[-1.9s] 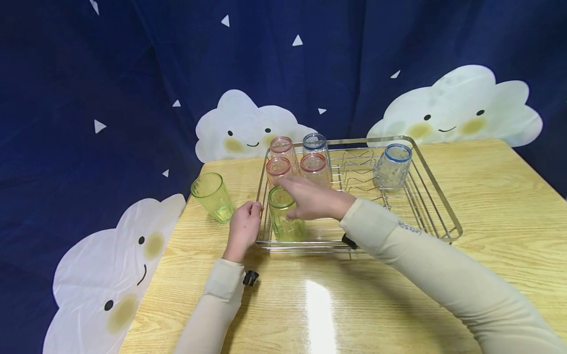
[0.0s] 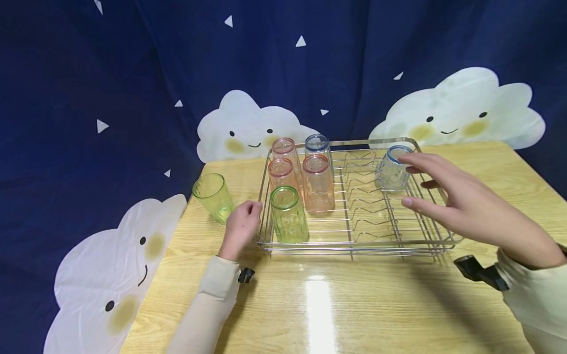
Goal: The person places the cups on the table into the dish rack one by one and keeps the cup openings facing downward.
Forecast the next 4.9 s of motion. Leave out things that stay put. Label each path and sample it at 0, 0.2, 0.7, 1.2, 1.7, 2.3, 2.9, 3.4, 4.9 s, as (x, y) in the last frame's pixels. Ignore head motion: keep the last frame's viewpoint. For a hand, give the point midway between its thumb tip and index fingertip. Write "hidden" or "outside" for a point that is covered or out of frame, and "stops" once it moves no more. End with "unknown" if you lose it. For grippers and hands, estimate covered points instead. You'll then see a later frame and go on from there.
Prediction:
left hand: (262, 208) (257, 203) (249, 203) (240, 200) (237, 200) (224, 192) (213, 186) (203, 179) (220, 179)
right hand: (400, 179) (416, 179) (448, 182) (448, 192) (445, 199) stops

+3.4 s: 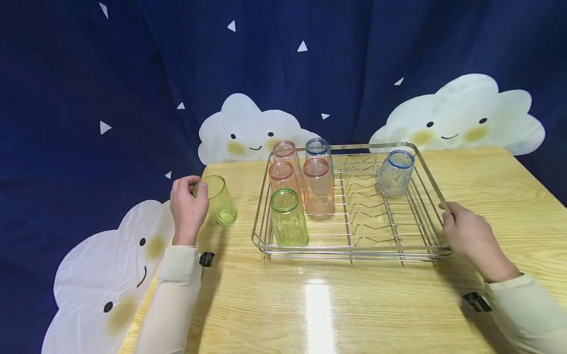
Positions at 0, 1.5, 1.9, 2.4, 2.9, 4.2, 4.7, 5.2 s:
green translucent cup: (218, 201) (219, 200) (219, 200) (218, 201) (215, 203) (217, 185) (225, 188) (253, 200)
left hand: (204, 181) (221, 182) (220, 182) (219, 184) (217, 184) (216, 168) (226, 171) (253, 181)

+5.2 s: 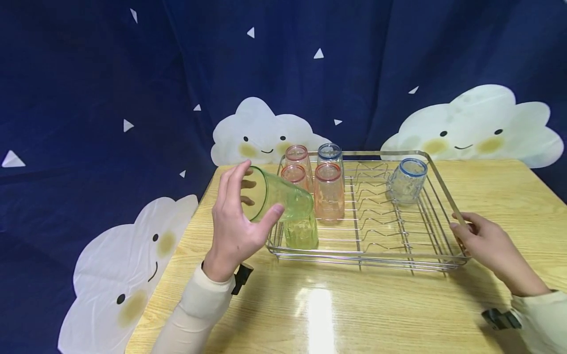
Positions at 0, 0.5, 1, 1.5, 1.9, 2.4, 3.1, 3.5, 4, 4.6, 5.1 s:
green translucent cup: (276, 198) (299, 204) (325, 214) (335, 219) (344, 224) (350, 228) (361, 229) (368, 226) (370, 223) (376, 217) (375, 209)
left hand: (269, 182) (289, 187) (315, 200) (328, 207) (337, 210) (342, 214) (341, 217) (342, 217) (341, 216) (280, 193) (275, 202)
right hand: (455, 218) (455, 217) (457, 217) (456, 208) (405, 223) (372, 234) (383, 230) (394, 224) (397, 221) (408, 215) (401, 203)

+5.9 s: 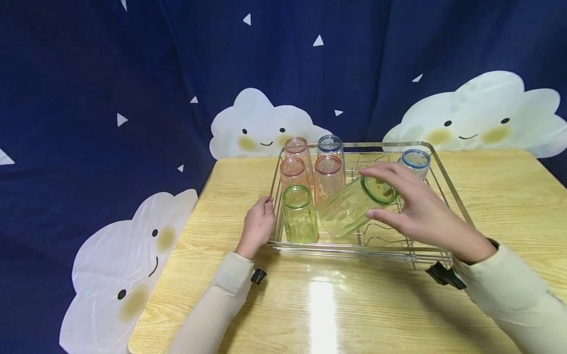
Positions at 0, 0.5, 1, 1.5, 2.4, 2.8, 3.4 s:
green translucent cup: (356, 204) (350, 209) (339, 211) (337, 213) (331, 214) stops
right hand: (365, 192) (348, 192) (334, 194) (330, 198) (323, 204) (325, 199) unknown

